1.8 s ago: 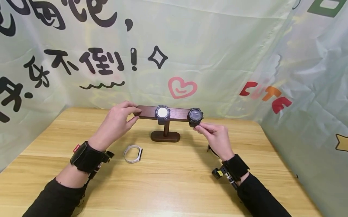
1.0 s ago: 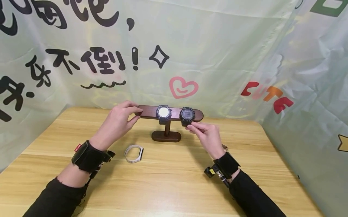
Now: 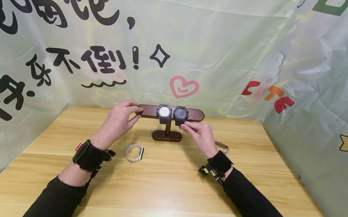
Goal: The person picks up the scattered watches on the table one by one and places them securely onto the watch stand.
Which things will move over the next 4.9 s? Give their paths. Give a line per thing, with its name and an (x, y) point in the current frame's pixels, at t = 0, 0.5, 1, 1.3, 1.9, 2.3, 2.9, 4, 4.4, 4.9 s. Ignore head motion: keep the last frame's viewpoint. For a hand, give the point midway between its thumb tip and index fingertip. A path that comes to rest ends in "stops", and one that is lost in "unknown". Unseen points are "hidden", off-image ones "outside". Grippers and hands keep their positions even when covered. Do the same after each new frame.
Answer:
left hand: (143, 113) (143, 113) (143, 113) (144, 113) (144, 114) (147, 115) (155, 120) (170, 139) (173, 143) (174, 147)
right hand: (185, 125) (183, 125) (183, 126) (184, 127) (189, 134) (205, 139) (216, 145) (224, 156) stops

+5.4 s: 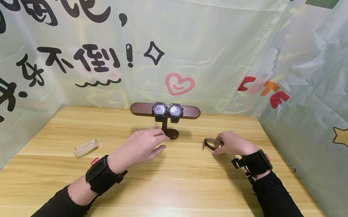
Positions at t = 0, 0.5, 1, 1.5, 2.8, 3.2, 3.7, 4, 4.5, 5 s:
white-dial watch with brown strap: (213, 144) (211, 144) (207, 145) (202, 146) (190, 145) (188, 143) (184, 144) (182, 143) (179, 144) (178, 142)
left hand: (170, 145) (169, 145) (169, 145) (169, 145) (172, 143) (174, 144) (178, 144) stops
right hand: (218, 152) (215, 150) (211, 149) (207, 151) (193, 146) (190, 145) (186, 144) (185, 146) (182, 148) (181, 147)

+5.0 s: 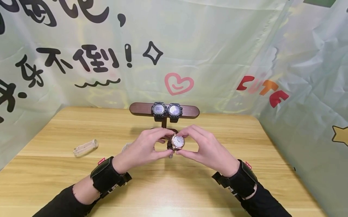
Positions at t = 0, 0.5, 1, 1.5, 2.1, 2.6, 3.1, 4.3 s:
white-dial watch with brown strap: (177, 142) (176, 141) (175, 139) (170, 134) (155, 118) (139, 107) (126, 102) (129, 107)
left hand: (177, 144) (178, 143) (177, 141) (173, 137) (157, 119) (141, 108) (130, 104) (131, 109)
right hand: (181, 147) (182, 146) (180, 144) (182, 136) (197, 115) stops

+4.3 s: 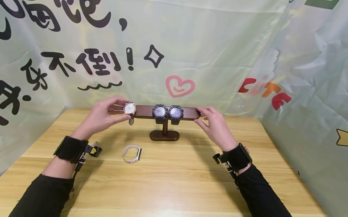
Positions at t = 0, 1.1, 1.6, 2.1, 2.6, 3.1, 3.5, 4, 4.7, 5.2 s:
white-dial watch with brown strap: (130, 109) (138, 111) (143, 110) (145, 111) stops
left hand: (132, 111) (140, 112) (145, 112) (147, 112) (149, 112) (149, 112) (148, 112) (142, 112) (133, 117) (131, 132)

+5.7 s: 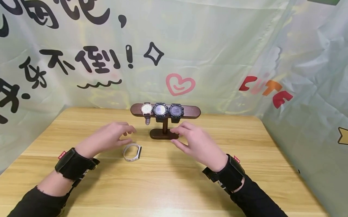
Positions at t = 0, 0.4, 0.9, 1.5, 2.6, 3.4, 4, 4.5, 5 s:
white fitness band with black screen: (132, 153) (132, 153) (132, 153) (133, 152) (133, 152) (137, 146) (143, 142) (150, 146) (152, 146)
left hand: (136, 139) (138, 142) (137, 146) (136, 147) (136, 146) (143, 139) (146, 133) (151, 137) (151, 137)
right hand: (174, 138) (165, 150) (160, 160) (156, 167) (157, 168) (157, 158) (156, 148) stops

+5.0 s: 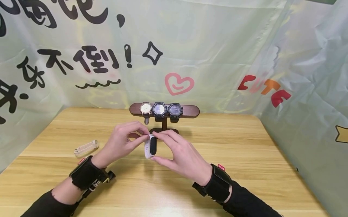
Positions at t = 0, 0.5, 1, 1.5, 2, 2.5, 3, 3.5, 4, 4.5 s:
white fitness band with black screen: (151, 146) (151, 148) (153, 149) (155, 148) (162, 140) (172, 130) (186, 119) (196, 113) (203, 110) (201, 111)
left hand: (150, 137) (151, 138) (153, 139) (155, 139) (146, 129) (136, 119) (134, 116) stops
right hand: (155, 147) (154, 149) (155, 151) (157, 149) (164, 142) (175, 131) (189, 121) (199, 115) (205, 111) (203, 112)

